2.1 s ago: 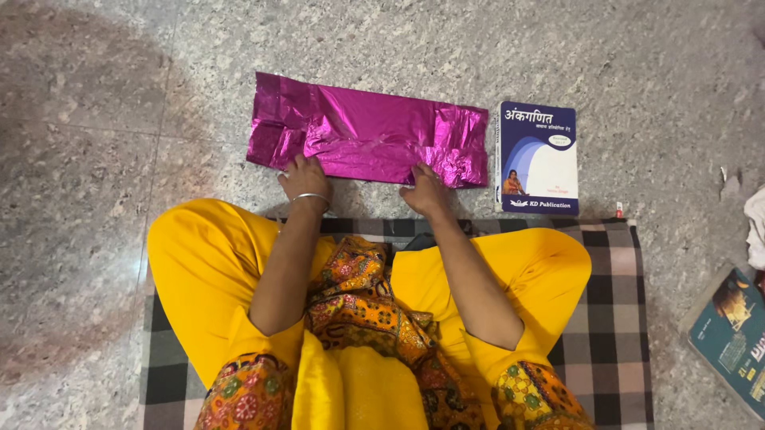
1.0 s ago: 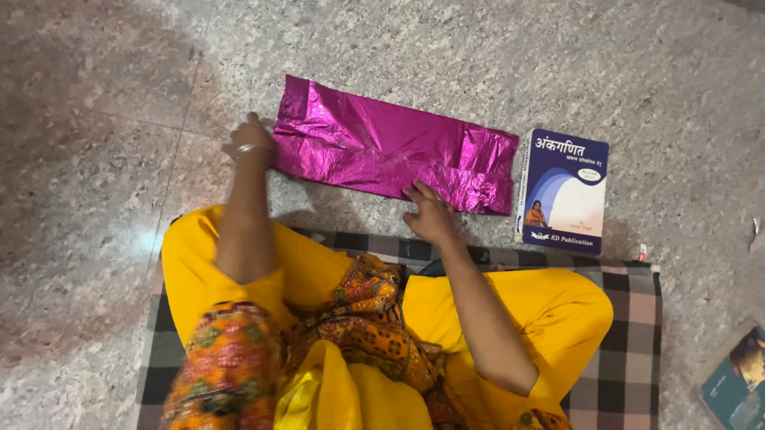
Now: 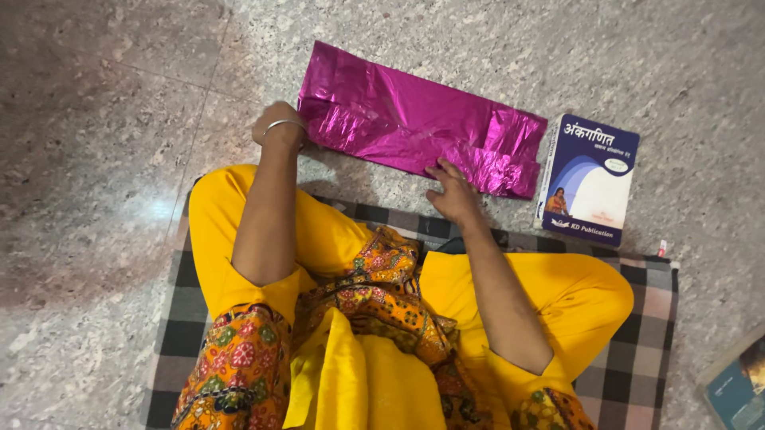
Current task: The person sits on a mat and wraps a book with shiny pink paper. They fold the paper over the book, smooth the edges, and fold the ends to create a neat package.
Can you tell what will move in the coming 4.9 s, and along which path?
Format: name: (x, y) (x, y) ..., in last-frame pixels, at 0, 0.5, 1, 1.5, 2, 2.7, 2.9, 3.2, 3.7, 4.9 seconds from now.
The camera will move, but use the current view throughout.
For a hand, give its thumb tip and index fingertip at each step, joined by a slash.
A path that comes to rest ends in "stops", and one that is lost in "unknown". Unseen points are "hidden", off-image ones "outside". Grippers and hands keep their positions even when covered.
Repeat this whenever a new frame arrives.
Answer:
strip of clear tape: hidden hidden hidden (359, 128) (404, 173) (408, 170) (407, 173) (412, 172) (411, 139) hidden
left hand: (297, 133)/(289, 125) (311, 142)/(304, 136) (276, 123)/(273, 122) (355, 130)/(353, 129) (398, 180)/(395, 176) (390, 167)/(389, 163) (393, 172)/(393, 169) (403, 168)/(396, 177) (377, 146)/(378, 141) (401, 157)/(392, 122)
right hand: (426, 195)/(429, 167) (426, 196)/(429, 169) (423, 199)/(428, 166) (426, 187)/(431, 166) (420, 170)/(411, 168) (423, 171)/(421, 170) (417, 176)/(415, 175) (417, 180)/(421, 174) (432, 167)/(441, 145) (437, 170)/(454, 143)

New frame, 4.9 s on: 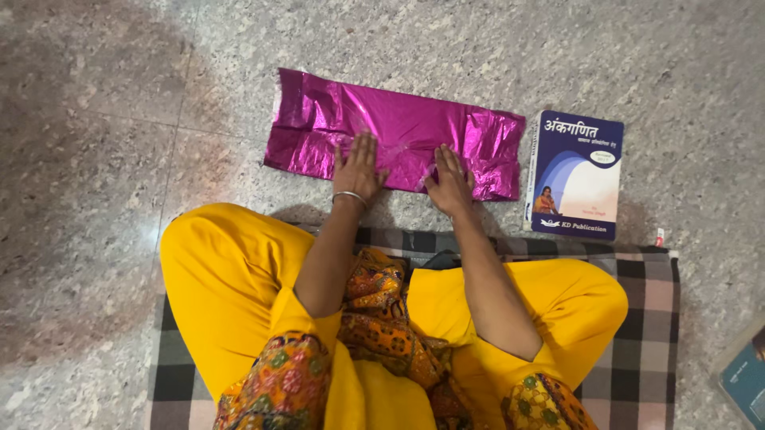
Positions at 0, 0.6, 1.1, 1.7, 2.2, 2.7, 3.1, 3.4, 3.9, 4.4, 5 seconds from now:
book wrapped in shiny pink paper: (394, 136) (394, 133) (394, 118) (397, 115) (411, 81) (414, 91) stops
left hand: (388, 168)/(375, 134) (320, 124)/(284, 102) (387, 156)/(390, 126) (343, 115)/(332, 64) (354, 145)/(352, 133) (405, 170)/(405, 161) (401, 175)/(401, 170) (395, 169)/(394, 162) (407, 174)/(406, 169) (408, 191)/(412, 186) (379, 177)/(381, 153)
right hand: (426, 177)/(440, 147) (426, 179)/(438, 146) (419, 157)/(417, 144) (398, 172)/(398, 174) (454, 140)/(462, 128) (419, 161)/(416, 164) (411, 168)/(409, 162) (495, 130)/(493, 122) (444, 160)/(432, 180) (429, 180)/(424, 190) (531, 130)/(533, 138)

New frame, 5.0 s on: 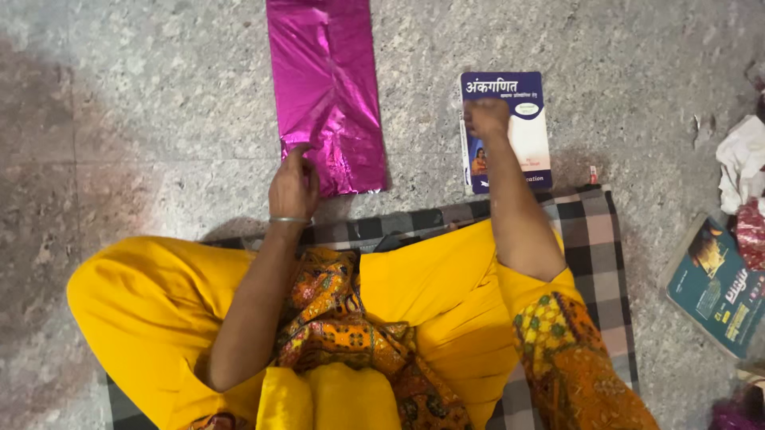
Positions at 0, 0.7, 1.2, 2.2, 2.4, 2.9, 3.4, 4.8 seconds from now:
book wrapped in shiny pink paper: (325, 78) (327, 80) (323, 84) (325, 77) (324, 78) (328, 77) (335, 79) (326, 103)
left hand: (312, 171)/(309, 147) (288, 162)/(286, 146) (291, 174)/(287, 171) (313, 186)/(311, 183) (328, 149)/(336, 137) (336, 178)/(341, 150) (316, 195)/(311, 173) (288, 160)/(292, 160)
right hand: (453, 95)/(458, 104) (420, 113)/(419, 81) (374, 208)/(341, 174) (365, 191)/(354, 184) (371, 168)/(354, 138) (367, 189)/(351, 158) (376, 187)/(347, 172) (396, 172)/(387, 146)

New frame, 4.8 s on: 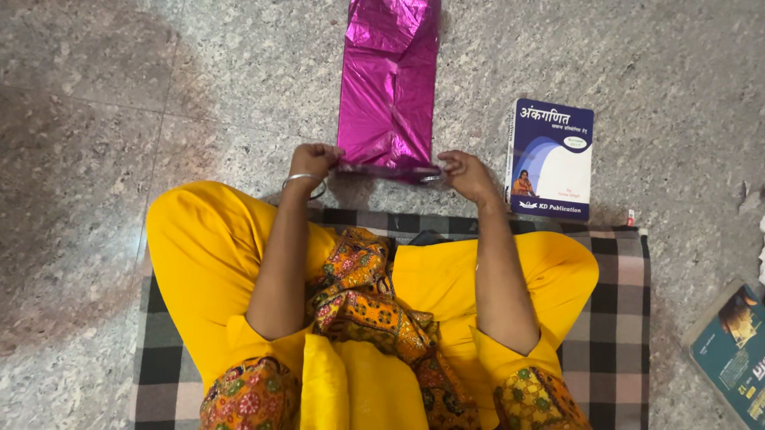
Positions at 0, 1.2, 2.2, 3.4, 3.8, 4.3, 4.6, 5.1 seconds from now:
left hand: (340, 151)/(342, 152) (350, 169)/(343, 165) (381, 185)/(392, 172) (332, 156)/(328, 161) (326, 144)/(324, 147) (315, 125)/(316, 126) (353, 141)/(356, 139) (342, 146)/(324, 125)
right hand: (439, 180)/(435, 155) (431, 162)/(434, 161) (441, 161)/(441, 161) (414, 184)/(405, 155) (416, 186)/(404, 155) (413, 186)/(401, 154) (411, 185)/(402, 155) (436, 155)/(444, 137)

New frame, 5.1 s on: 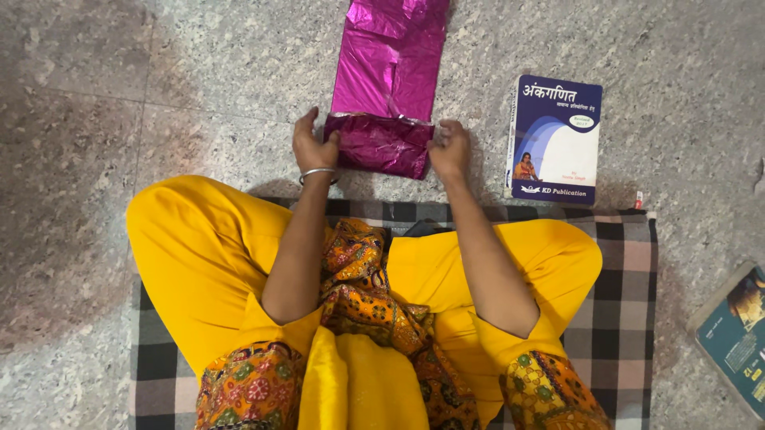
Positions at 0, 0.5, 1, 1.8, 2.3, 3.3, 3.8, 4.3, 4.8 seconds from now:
left hand: (333, 132)/(314, 110) (305, 119)/(301, 114) (379, 172)/(351, 133) (395, 159)/(394, 139) (394, 160)/(388, 152) (366, 151)/(356, 145) (347, 130)/(349, 149) (379, 185)/(350, 147) (379, 164)/(379, 163)
right hand: (431, 141)/(439, 122) (427, 140)/(423, 134) (423, 140)/(418, 133) (422, 140)/(415, 131) (424, 142)/(420, 137) (425, 139)/(412, 138) (380, 173)/(394, 137) (392, 159)/(396, 152) (417, 125)/(433, 105)

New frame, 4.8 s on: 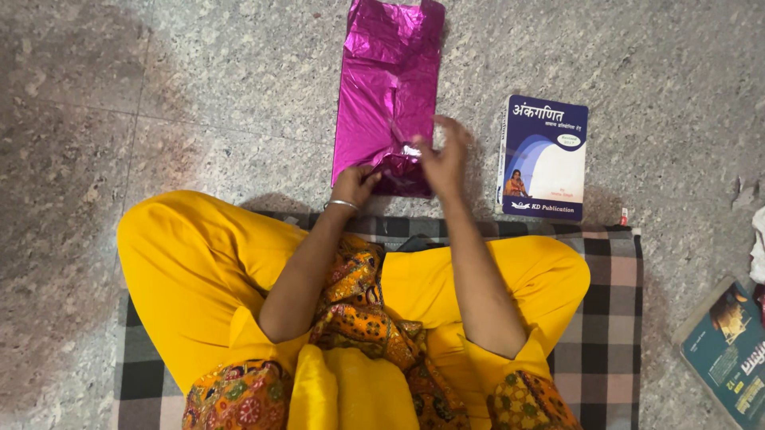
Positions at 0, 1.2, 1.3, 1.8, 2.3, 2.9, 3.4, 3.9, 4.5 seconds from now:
book wrapped in shiny pink paper: (386, 106) (376, 119) (380, 116) stops
left hand: (378, 177)/(377, 176) (382, 169)/(378, 179) (380, 168)/(378, 177) (377, 164)/(380, 166) (376, 164)/(379, 164) (386, 173)/(379, 151) (385, 166)/(378, 166) (379, 158)/(373, 167) (349, 153)/(338, 152)
right hand: (415, 140)/(431, 120) (431, 157)/(443, 148) (449, 154)/(459, 146) (383, 198)/(416, 163) (396, 193)/(402, 180) (405, 180)/(396, 180) (405, 194)/(407, 182) (411, 200)/(417, 193) (386, 168)/(388, 163)

